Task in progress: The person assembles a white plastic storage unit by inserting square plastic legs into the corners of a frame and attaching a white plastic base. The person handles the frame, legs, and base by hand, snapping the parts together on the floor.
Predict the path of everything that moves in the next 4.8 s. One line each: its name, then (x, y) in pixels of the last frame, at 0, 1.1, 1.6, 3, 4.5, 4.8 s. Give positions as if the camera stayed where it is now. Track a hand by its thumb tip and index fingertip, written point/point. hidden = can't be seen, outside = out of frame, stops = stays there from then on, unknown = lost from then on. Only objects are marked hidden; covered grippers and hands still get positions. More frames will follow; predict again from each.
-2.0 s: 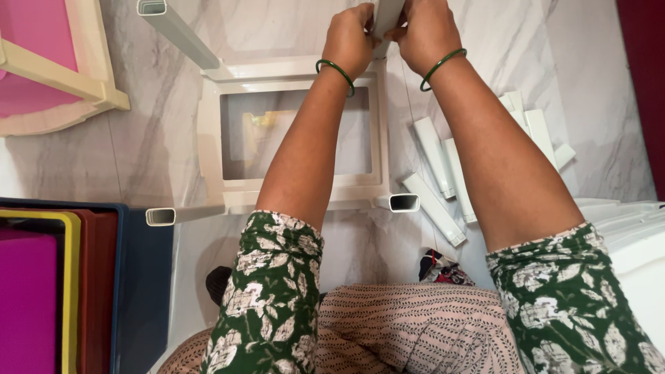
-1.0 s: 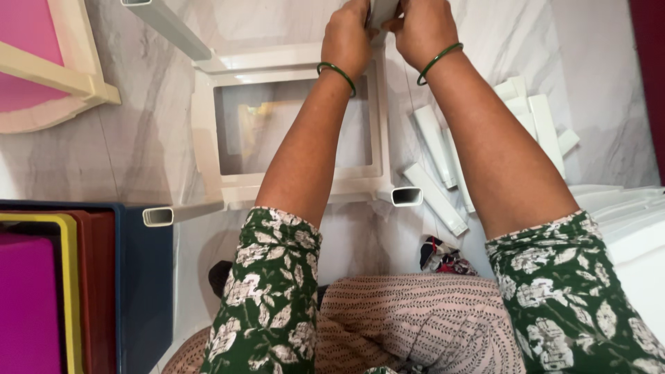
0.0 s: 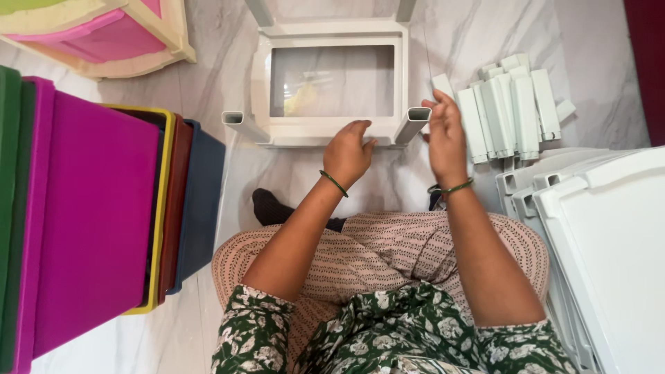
white plastic base frame with legs: (331, 82) (333, 95) (350, 92) (340, 82) (409, 100) (409, 100)
solid white plastic panel: (615, 265) (615, 265) (615, 265) (615, 265) (615, 265) (590, 251)
left hand: (372, 142)/(367, 122) (377, 133)/(371, 113) (354, 181)/(345, 141) (254, 106)/(247, 97) (561, 279)/(559, 271) (583, 291)/(533, 247)
right hand: (434, 109)/(435, 94) (396, 134)/(415, 112) (384, 147)/(411, 123) (397, 159)/(399, 134) (570, 289)/(592, 273) (639, 339)/outside

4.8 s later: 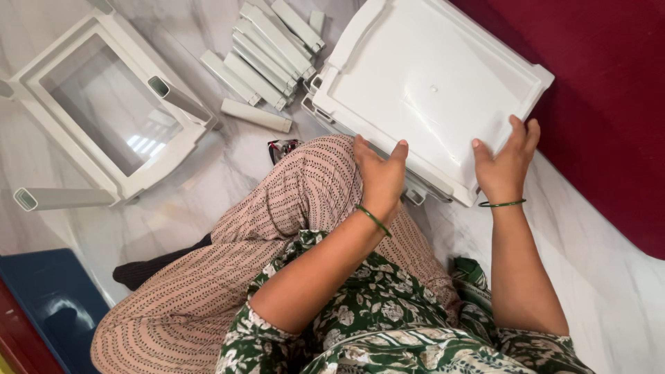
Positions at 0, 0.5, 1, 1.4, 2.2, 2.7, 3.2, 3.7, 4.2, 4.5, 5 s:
solid white plastic panel: (433, 91) (456, 89) (503, 125) (560, 193) (517, 218) (520, 208) stops
open white plastic frame: (320, 104) (320, 104) (320, 104) (320, 104) (320, 104) (320, 104) (426, 98) (409, 81) (247, 85) (105, 97) outside
left hand: (406, 145)/(361, 135) (399, 132)/(362, 128) (421, 162)/(416, 156) (482, 248)/(480, 240) (452, 234)/(431, 216) (440, 210)/(423, 198) (435, 175)/(418, 172) (420, 170)/(407, 162) (297, 189)/(255, 168) (167, 225)/(131, 200) outside
right hand: (477, 142)/(516, 117) (510, 146)/(548, 123) (551, 181)/(589, 166) (588, 263)/(623, 257) (546, 270)/(566, 258) (516, 203)/(529, 191) (477, 141)/(483, 134) (484, 131)/(496, 116) (359, 144)/(375, 120) (253, 171)/(262, 141) (108, 172)/(115, 154)

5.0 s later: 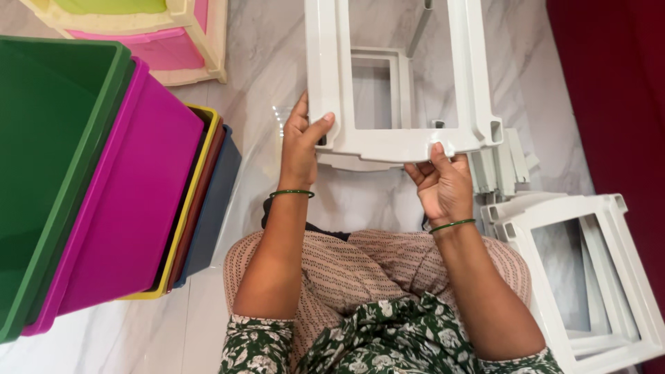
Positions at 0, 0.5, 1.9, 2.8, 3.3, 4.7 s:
open white plastic frame: (400, 52) (376, 47) (382, 80) (391, 95) (373, 92) (391, 79)
left hand: (331, 115)/(320, 84) (282, 89)/(285, 74) (299, 102)/(289, 77) (406, 120)/(410, 84) (431, 110)/(451, 94) (451, 108)/(449, 51)
right hand: (437, 144)/(441, 135) (410, 117)/(418, 110) (310, 141)/(315, 119) (432, 141)/(437, 134) (433, 119)/(448, 111) (379, 193)/(391, 171)

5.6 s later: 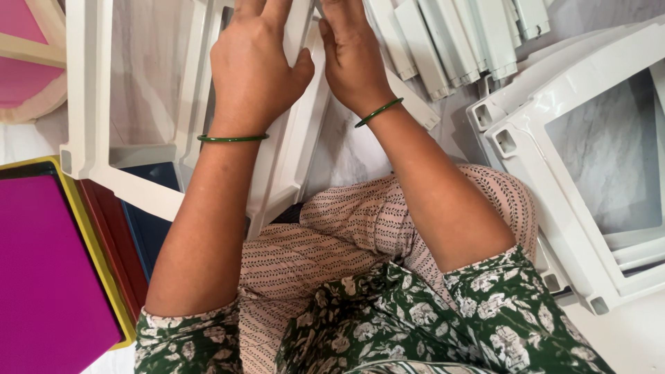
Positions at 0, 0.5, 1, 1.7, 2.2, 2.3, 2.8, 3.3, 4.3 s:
white plastic base frame with legs: (281, 135) (209, 110) (218, 125) (278, 118) (296, 125) stops
open white plastic frame: (177, 88) (185, 103) (189, 105) (263, 77) (258, 88) (255, 92) (288, 58) (290, 44) (290, 41)
left hand: (303, 53)/outside (300, 69)/outside (120, 39)/outside (155, 60)/(100, 49) (100, 32)/(61, 1) (97, 30)/outside outside outside outside
right hand: (325, 23)/outside (303, 21)/outside (252, 15)/outside outside (106, 80)/(53, 24) (106, 93)/(56, 29) (131, 91)/outside (155, 93)/(101, 7) (165, 97)/(119, 11)

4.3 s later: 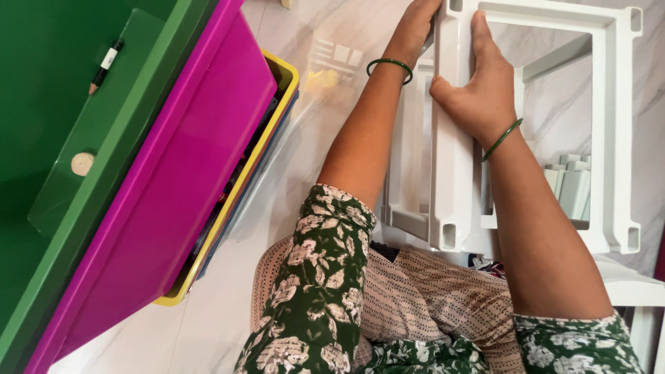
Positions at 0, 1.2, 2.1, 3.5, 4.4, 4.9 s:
white plastic base frame with legs: (418, 156) (465, 157) (436, 177) stops
open white plastic frame: (537, 125) (501, 140) (489, 102) stops
square white plastic leg: outside outside outside (533, 226) (591, 104) (493, 85)
left hand: outside/(455, 4) (436, 221)/(403, 164) (420, 138)/(413, 98) (492, 233)/(487, 218) (415, 120)/(427, 53) (409, 108)/(410, 45)
right hand: (438, 78)/(484, 12) (563, 211)/(589, 197) (531, 184)/(566, 164) (494, 234)/(507, 225) (433, 88)/(475, 35) (423, 63)/(442, 39)

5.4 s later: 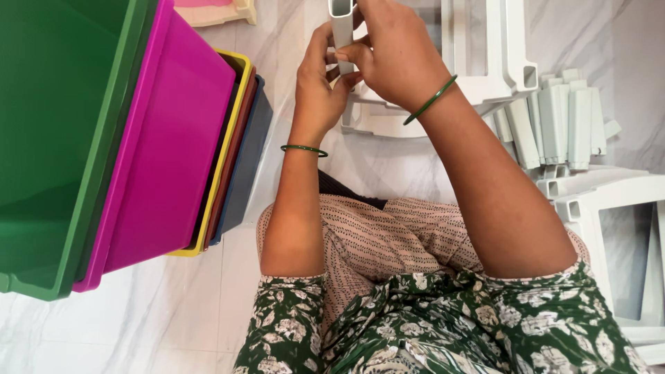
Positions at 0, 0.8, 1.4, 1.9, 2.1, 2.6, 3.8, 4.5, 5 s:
square white plastic leg: (343, 34) (362, 47) (369, 48) (418, 42) stops
square white plastic leg: (523, 133) (523, 133) (523, 133) (523, 133) (523, 133) (514, 123) (556, 43) (543, 53) (543, 50)
left hand: (350, 74)/(344, 22) (351, 73)/(353, 29) (356, 80)/(353, 37) (406, 105)/(378, 85) (485, 140)/(478, 118) (517, 145)/(520, 149) (556, 70)/(564, 24) (531, 81)/(536, 52) (512, 104)/(508, 60)
right hand: (345, 46)/(350, 14) (357, 54)/(363, 30) (359, 56)/(371, 42) (392, 110)/(408, 65) (480, 135)/(478, 115) (523, 140)/(536, 128) (572, 53)/(587, 23) (544, 66)/(564, 31) (519, 89)/(542, 58)

